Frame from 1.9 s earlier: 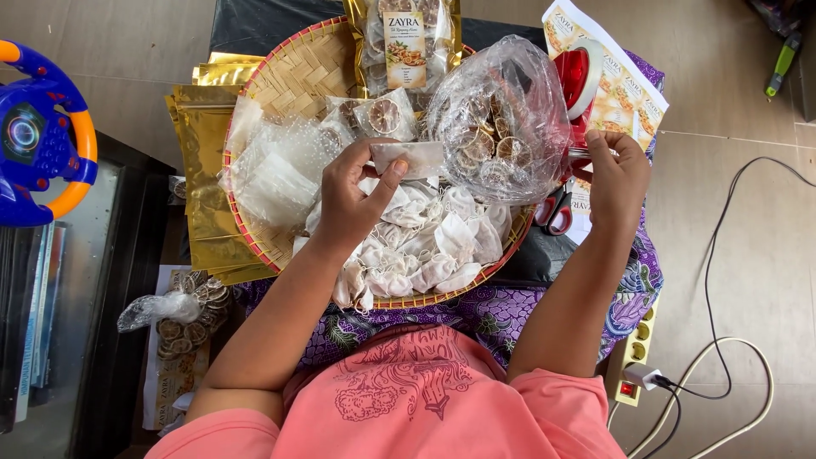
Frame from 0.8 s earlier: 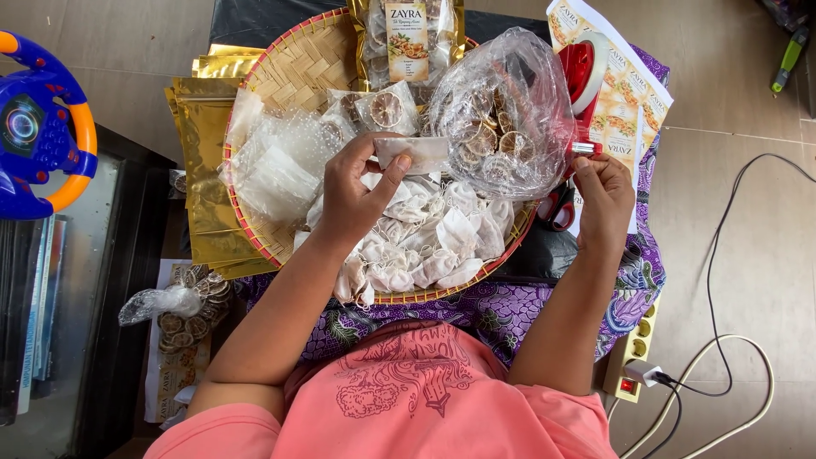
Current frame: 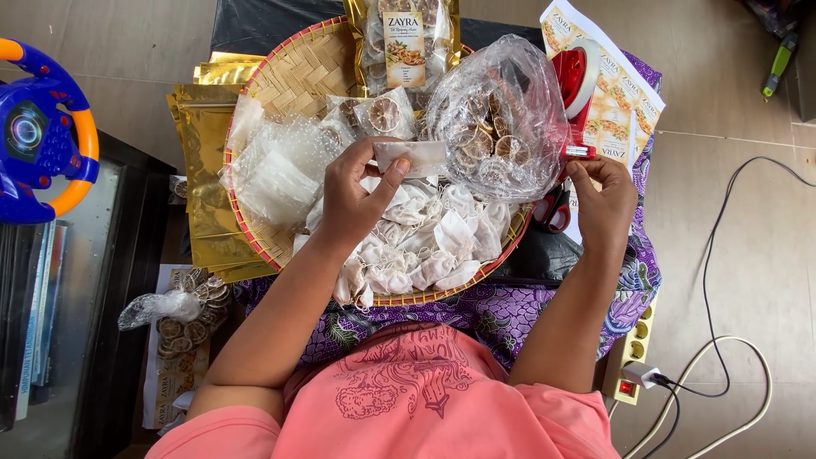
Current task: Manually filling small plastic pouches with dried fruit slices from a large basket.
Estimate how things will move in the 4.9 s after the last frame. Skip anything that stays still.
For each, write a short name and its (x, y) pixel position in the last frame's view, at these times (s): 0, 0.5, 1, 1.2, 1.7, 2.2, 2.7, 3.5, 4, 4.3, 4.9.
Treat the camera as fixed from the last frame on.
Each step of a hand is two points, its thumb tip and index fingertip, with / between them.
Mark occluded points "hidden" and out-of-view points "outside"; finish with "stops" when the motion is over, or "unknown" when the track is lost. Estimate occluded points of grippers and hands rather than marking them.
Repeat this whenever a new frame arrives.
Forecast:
filled pouch with citrus slice: (411, 159) (410, 158) (409, 155) (407, 154) (406, 153) (403, 152) (402, 157) (406, 158) (453, 134) (427, 130) (446, 101)
filled pouch with citrus slice: (384, 115) (384, 115) (384, 115) (384, 115) (384, 115) (384, 115) (384, 115) (384, 115) (384, 115) (384, 115) (361, 70)
left hand: (403, 160)/(400, 154) (402, 160)/(397, 152) (402, 160)/(396, 149) (399, 160)/(397, 147) (396, 162)/(394, 147) (392, 162)/(390, 145) (389, 157)/(390, 149) (398, 162)/(401, 150) (342, 137)/(334, 104) (349, 135)/(338, 99) (349, 70)/(345, 46)
right hand: (572, 162)/(573, 169) (574, 165)/(576, 170) (457, 169)/(461, 156) (416, 173)/(457, 111) (409, 169)/(456, 109) (406, 166)/(439, 115) (403, 172)/(423, 167) (431, 161)/(441, 131) (473, 145)/(476, 147) (448, 140)/(459, 132) (463, 104)/(475, 99)

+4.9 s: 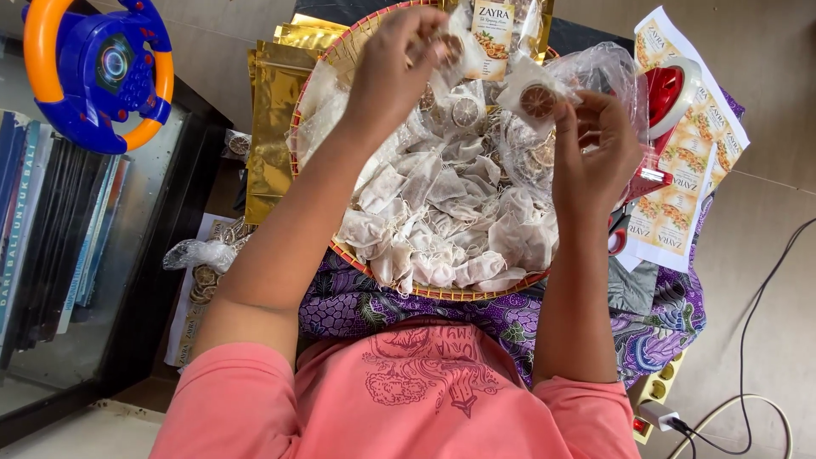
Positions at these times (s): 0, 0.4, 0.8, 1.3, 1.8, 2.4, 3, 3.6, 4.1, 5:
filled pouch with citrus slice: (537, 98) (498, 92) (482, 99) (483, 102) (487, 100) (496, 83) (478, 85) (462, 92) (436, 124) (436, 124)
filled pouch with citrus slice: (450, 51) (437, 63) (459, 66) (470, 72) stops
filled pouch with citrus slice: hidden hidden hidden (394, 118) (393, 90) (394, 100) (395, 112) stops
left hand: (441, 49)/(443, 23) (427, 54)/(437, 40) (443, 79)/(461, 45) (395, 140)/(410, 59) (394, 104)/(419, 31) (419, 122)/(429, 60) (402, 82)/(406, 40) (387, 123)/(416, 50) (361, 98)/(373, 71) (348, 124)/(363, 105)
right hand: (554, 104)/(569, 101) (520, 91)/(529, 78) (503, 95)/(512, 85) (506, 97)/(515, 92) (509, 95)/(517, 88) (519, 80)/(530, 73) (508, 86)/(515, 71) (489, 96)/(493, 77) (503, 112)/(503, 76) (493, 130)/(498, 105)

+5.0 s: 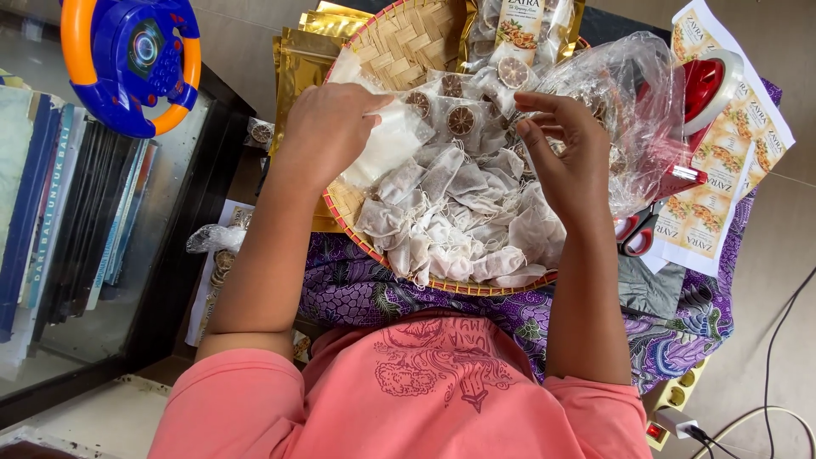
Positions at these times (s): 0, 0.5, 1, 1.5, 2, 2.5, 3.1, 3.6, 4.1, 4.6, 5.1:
translucent white-dotted pouch: hidden (379, 127) (378, 107) (438, 86) (488, 126) (484, 106) (478, 99) (476, 102) (486, 123) (483, 123) (472, 95)
white tea bag: hidden hidden hidden hidden hidden hidden hidden (525, 135) (544, 122) (535, 122) (542, 122)
left hand: (367, 117)/(383, 98) (370, 126)/(384, 128) (357, 107)/(372, 98) (424, 89)/(421, 64) (489, 141)/(487, 119) (472, 118)/(470, 113) (463, 114)/(457, 116) (461, 110)/(457, 114) (475, 125)/(474, 119) (482, 135)/(473, 130) (462, 109)/(452, 109)
right hand: (515, 125)/(521, 99) (404, 179)/(404, 150) (385, 194)/(397, 157) (440, 157)/(450, 137) (522, 129)/(527, 122) (538, 122)/(572, 106) (435, 186)/(447, 161) (537, 128)/(567, 124) (547, 119)/(588, 111) (500, 136)/(581, 80) (517, 136)/(571, 83)

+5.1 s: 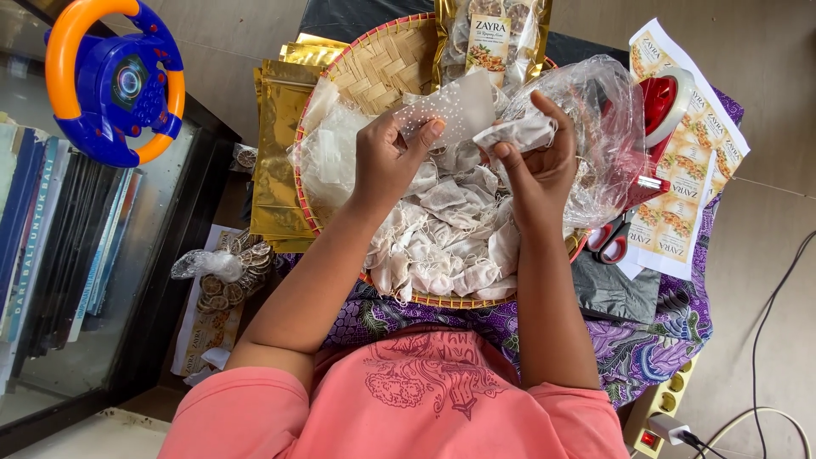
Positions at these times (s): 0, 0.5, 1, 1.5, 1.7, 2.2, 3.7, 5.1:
translucent white-dotted pouch: (449, 111) (450, 109) (466, 114) (460, 131) (460, 131) (450, 129) (453, 146) (466, 138)
white tea bag: (516, 134) (500, 144) (487, 135) (474, 142) (477, 138) (508, 129) (471, 142) (469, 141)
left hand: (440, 124)/(431, 124) (446, 124)/(433, 124) (448, 136)/(460, 132) (461, 158)/(455, 150) (462, 156)/(458, 147) (451, 135)/(449, 102) (463, 158)/(458, 103) (462, 154)/(455, 151)
right hand: (494, 148)/(542, 97) (471, 156)/(497, 125) (474, 145)/(523, 90) (467, 156)/(505, 99) (472, 155)/(497, 106) (509, 132)/(537, 121) (473, 144)/(501, 133) (476, 147)/(473, 145)

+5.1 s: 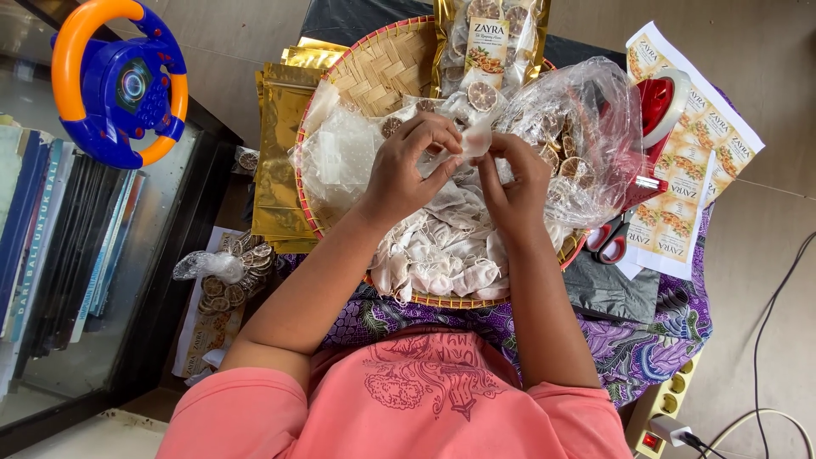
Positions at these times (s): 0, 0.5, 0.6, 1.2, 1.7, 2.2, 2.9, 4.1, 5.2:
white tea bag: (469, 142) (473, 139) (472, 139) (457, 147) (461, 147) (463, 150) (460, 151) (451, 146) hidden
dried citrus slice: hidden hidden hidden hidden hidden hidden (572, 147) (518, 117) (487, 141)
left hand: (462, 154)/(456, 151) (459, 148)/(456, 102) (460, 150)/(461, 127) (454, 141)/(447, 129) (454, 141)/(447, 130) (455, 144)/(446, 129) (453, 143)/(446, 134) (445, 141)/(441, 130) (456, 162)/(465, 130)
right hand: (476, 147)/(473, 145) (498, 142)/(493, 138) (498, 143)/(492, 141) (628, 109)/(626, 100) (575, 180)/(568, 145) (569, 170)/(576, 138) (591, 157)/(588, 145) (542, 132)/(537, 108) (479, 146)/(493, 128)

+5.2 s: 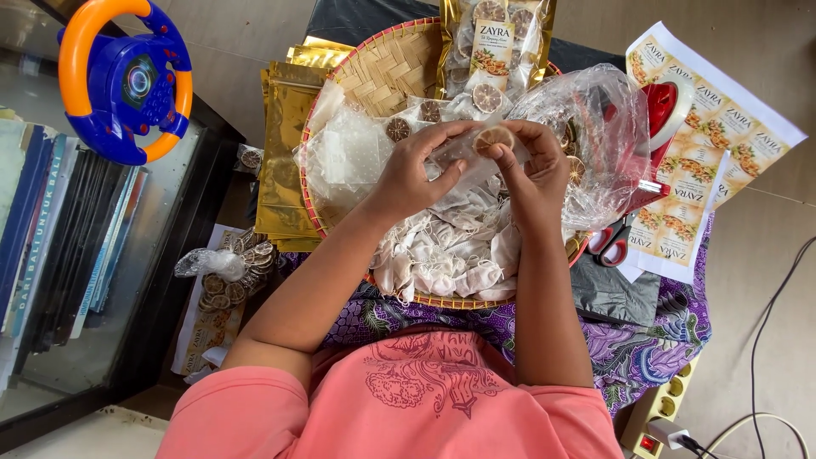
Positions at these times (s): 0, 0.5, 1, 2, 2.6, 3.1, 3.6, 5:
translucent white-dotted pouch: (469, 149) (475, 147) (472, 144) (456, 153) (450, 149) (461, 144) (458, 146) (463, 153)
dried citrus slice: (493, 142) (476, 152) (471, 155) (456, 163) (444, 159) (458, 157) (453, 160) (462, 154)
left hand: (462, 162)/(472, 130) (467, 162)/(469, 126) (468, 161)/(467, 124) (458, 144)/(456, 139) (447, 131)/(446, 130) (449, 134)/(448, 132) (452, 134)/(453, 133) (450, 131)/(455, 129)
right hand: (486, 146)/(500, 129) (495, 139)/(493, 137) (475, 146)/(488, 147) (468, 152)/(473, 150) (470, 154)/(479, 154) (478, 148)/(493, 134) (467, 154)/(474, 145) (480, 141)/(488, 137)

